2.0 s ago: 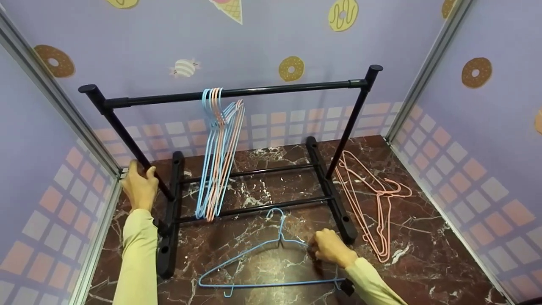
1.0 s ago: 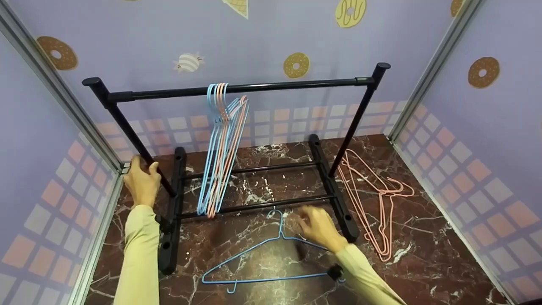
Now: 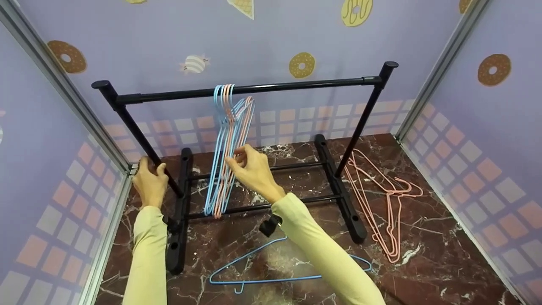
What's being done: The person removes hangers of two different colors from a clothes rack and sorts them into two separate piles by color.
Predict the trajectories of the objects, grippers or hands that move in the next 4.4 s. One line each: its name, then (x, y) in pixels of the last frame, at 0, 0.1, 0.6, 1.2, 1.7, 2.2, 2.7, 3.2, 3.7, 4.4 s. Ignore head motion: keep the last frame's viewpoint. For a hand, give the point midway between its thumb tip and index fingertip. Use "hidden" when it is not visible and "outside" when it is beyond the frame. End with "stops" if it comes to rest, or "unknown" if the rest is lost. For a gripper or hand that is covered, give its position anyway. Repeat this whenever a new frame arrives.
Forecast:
blue hanger: (239, 153) (238, 153) (242, 149) (268, 143) (291, 168) (291, 188) (288, 221) (286, 254) (286, 260) (285, 260)
right hand: (228, 154) (227, 156) (234, 158) (266, 163) (301, 179) (320, 192) (324, 212) (324, 238) (323, 246) (309, 226)

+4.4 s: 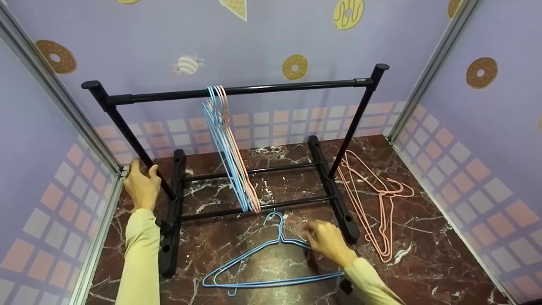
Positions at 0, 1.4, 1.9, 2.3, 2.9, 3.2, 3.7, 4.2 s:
pink hanger: (236, 153) (237, 151) (245, 150) (270, 154) (314, 182) (334, 191) (378, 192) (378, 193)
right hand: (303, 227) (240, 155) (253, 152) (284, 159) (331, 186) (355, 198) (387, 212) (387, 211)

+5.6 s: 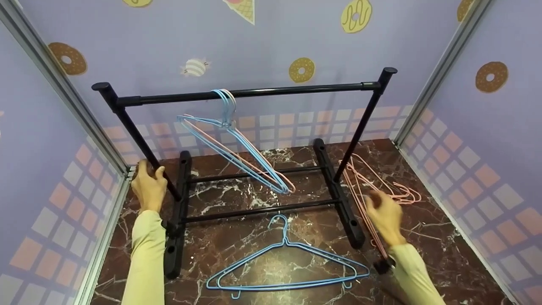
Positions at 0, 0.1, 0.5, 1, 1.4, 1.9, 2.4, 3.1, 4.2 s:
pink hanger: (236, 149) (236, 149) (236, 149) (236, 150) (236, 151) (251, 137) (313, 162) (375, 202) (382, 209)

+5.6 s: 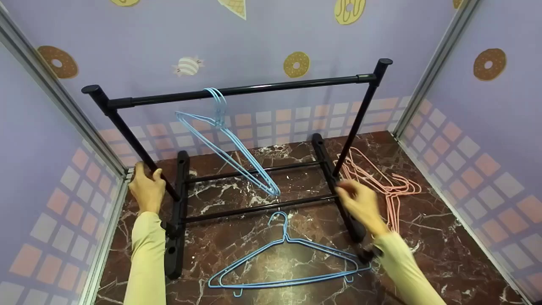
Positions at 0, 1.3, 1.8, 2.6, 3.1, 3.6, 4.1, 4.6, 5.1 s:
blue hanger: (228, 149) (234, 151) (255, 145) (309, 201) (289, 251) (287, 258) stops
right hand: (335, 184) (250, 157) (277, 154) (336, 207) (326, 241) (322, 246) (323, 245) (321, 249) (305, 212)

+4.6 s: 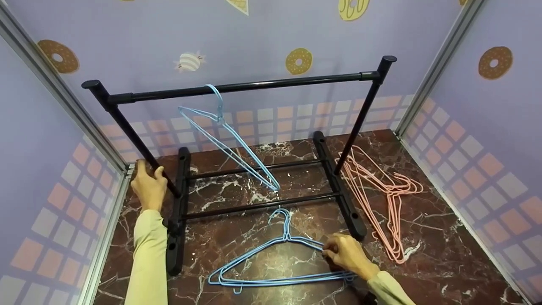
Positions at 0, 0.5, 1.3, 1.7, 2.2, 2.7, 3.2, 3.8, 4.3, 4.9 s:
blue hanger: (229, 145) (229, 145) (229, 147) (235, 144) (261, 143) (296, 160) (292, 190) (285, 254) (285, 257) (286, 259)
right hand: (321, 247) (305, 210) (253, 159) (260, 153) (289, 155) (326, 173) (331, 195) (327, 239) (326, 244) (328, 245)

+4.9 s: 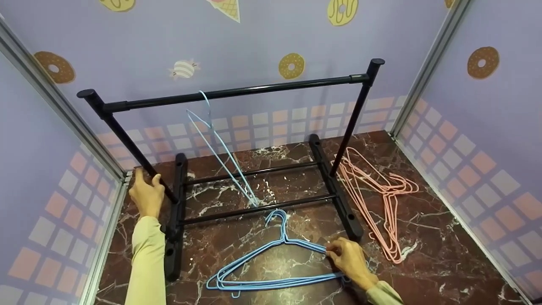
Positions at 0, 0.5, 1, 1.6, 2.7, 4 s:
blue hanger: (221, 154) (221, 154) (221, 154) (219, 153) (229, 149) (283, 254)
right hand: (325, 247) (293, 196) (238, 165) (230, 171) (251, 171) (326, 243)

